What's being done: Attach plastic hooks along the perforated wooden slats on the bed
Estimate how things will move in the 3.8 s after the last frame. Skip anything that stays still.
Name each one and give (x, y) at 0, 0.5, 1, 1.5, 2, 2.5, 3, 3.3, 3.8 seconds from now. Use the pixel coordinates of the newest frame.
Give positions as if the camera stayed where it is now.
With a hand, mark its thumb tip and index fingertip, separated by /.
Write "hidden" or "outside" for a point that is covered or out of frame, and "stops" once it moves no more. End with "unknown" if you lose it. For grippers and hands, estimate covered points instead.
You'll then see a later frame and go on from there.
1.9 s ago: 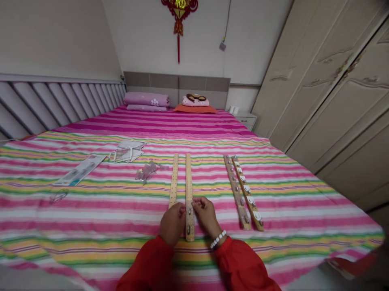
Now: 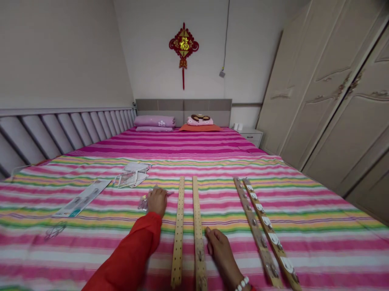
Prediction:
clear plastic adhesive hook: hidden (174, 210) (190, 246) (199, 260) (201, 254) (201, 245) (200, 229) stops
left hand: (166, 195)/(168, 196) (173, 217)/(173, 217) (184, 249)/(189, 242) (196, 256)/(194, 250) (203, 260)/(197, 257) (198, 238)/(198, 233) (198, 227)/(195, 218) (198, 224)/(196, 218) (195, 226)/(196, 221)
right hand: (207, 226)/(210, 243) (208, 227)/(212, 245) (207, 242)/(207, 238) (206, 259)/(203, 245) (206, 247)/(206, 239) (209, 242)/(207, 243) (205, 229)/(207, 236) stops

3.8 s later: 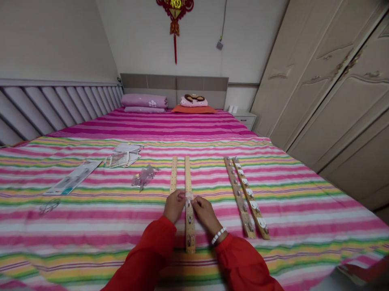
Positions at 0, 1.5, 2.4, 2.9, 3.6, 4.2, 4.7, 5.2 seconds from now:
perforated wooden slat: (189, 203) (189, 203) (189, 203) (190, 214) (189, 207) (190, 213) stops
clear plastic adhesive hook: (189, 200) (189, 202) (189, 202) (191, 213) stops
clear plastic adhesive hook: hidden hidden hidden hidden hidden (159, 198) (188, 214) (191, 197)

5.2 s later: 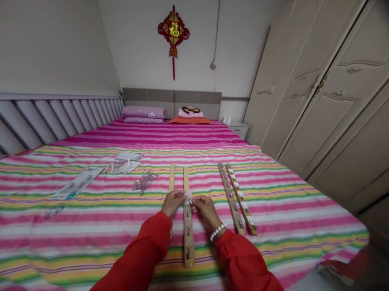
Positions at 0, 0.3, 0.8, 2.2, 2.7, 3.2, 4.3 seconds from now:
right hand: (191, 200)/(193, 201) (190, 200)/(191, 200) (190, 200)/(192, 201) (187, 200)/(183, 196) (187, 200)/(185, 198) (188, 207)/(187, 210) (192, 203)/(191, 206)

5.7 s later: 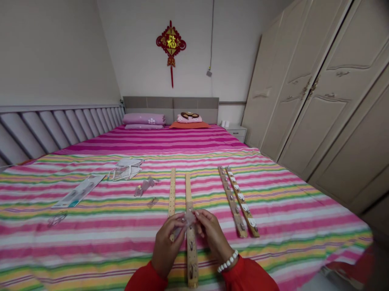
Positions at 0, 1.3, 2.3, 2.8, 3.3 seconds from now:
clear plastic adhesive hook: (189, 218) (187, 195) (188, 192) (189, 193) (189, 197)
left hand: (186, 229)/(183, 227) (190, 198)/(187, 190) (186, 189)/(185, 187) (190, 192)/(186, 193) (186, 197)/(186, 197)
right hand: (196, 211)/(193, 217) (191, 197)/(192, 199) (194, 190)/(194, 191) (193, 190)/(194, 191) (192, 193)/(193, 195)

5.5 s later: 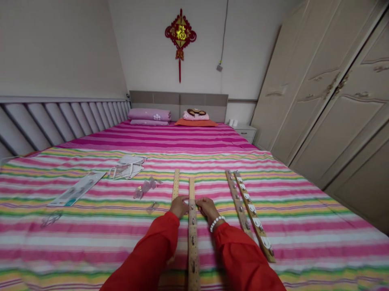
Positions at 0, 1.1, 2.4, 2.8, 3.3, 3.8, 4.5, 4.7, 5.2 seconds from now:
clear plastic adhesive hook: (192, 206) (193, 216) stops
clear plastic adhesive hook: (153, 207) (165, 204) (181, 222) (185, 228) (187, 225) (190, 218) (187, 225) (188, 223) (191, 217)
left hand: (192, 209)/(191, 198) (166, 205)/(167, 201) (184, 216)/(183, 214) (188, 220)/(187, 218) (189, 226)/(187, 221) (184, 217)/(186, 217) (186, 223)/(184, 212) (187, 221)/(184, 210) (184, 213)/(186, 211)
right hand: (194, 199)/(198, 204) (198, 212)/(197, 217) (186, 221)/(184, 210) (189, 222)/(189, 221) (191, 221)/(193, 221) (195, 218)/(198, 219) (194, 230)/(190, 231) (193, 225)/(194, 221) (196, 217)/(196, 215)

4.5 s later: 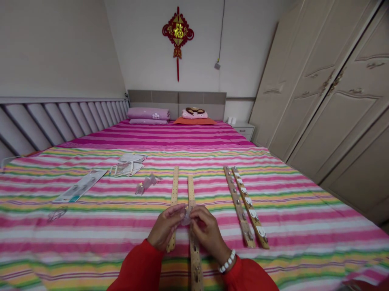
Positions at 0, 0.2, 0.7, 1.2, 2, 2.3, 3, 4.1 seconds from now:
perforated wooden slat: (193, 233) (193, 233) (193, 233) (193, 233) (193, 233) (193, 233) (193, 228) (192, 223)
clear plastic adhesive hook: (187, 215) (187, 214) (191, 209) (191, 194) stops
left hand: (186, 214)/(184, 205) (186, 212)/(184, 203) (184, 205)/(185, 204) (192, 195)/(189, 196) (190, 196)/(188, 196) (188, 198)/(188, 197) (187, 199)/(191, 191) (196, 194)/(194, 198)
right hand: (194, 220)/(189, 221) (193, 215)/(193, 213) (195, 209)/(195, 207) (194, 192)/(194, 192) (193, 193)/(192, 191) (193, 194)/(192, 191) (193, 196)/(192, 188) (193, 197)/(188, 193)

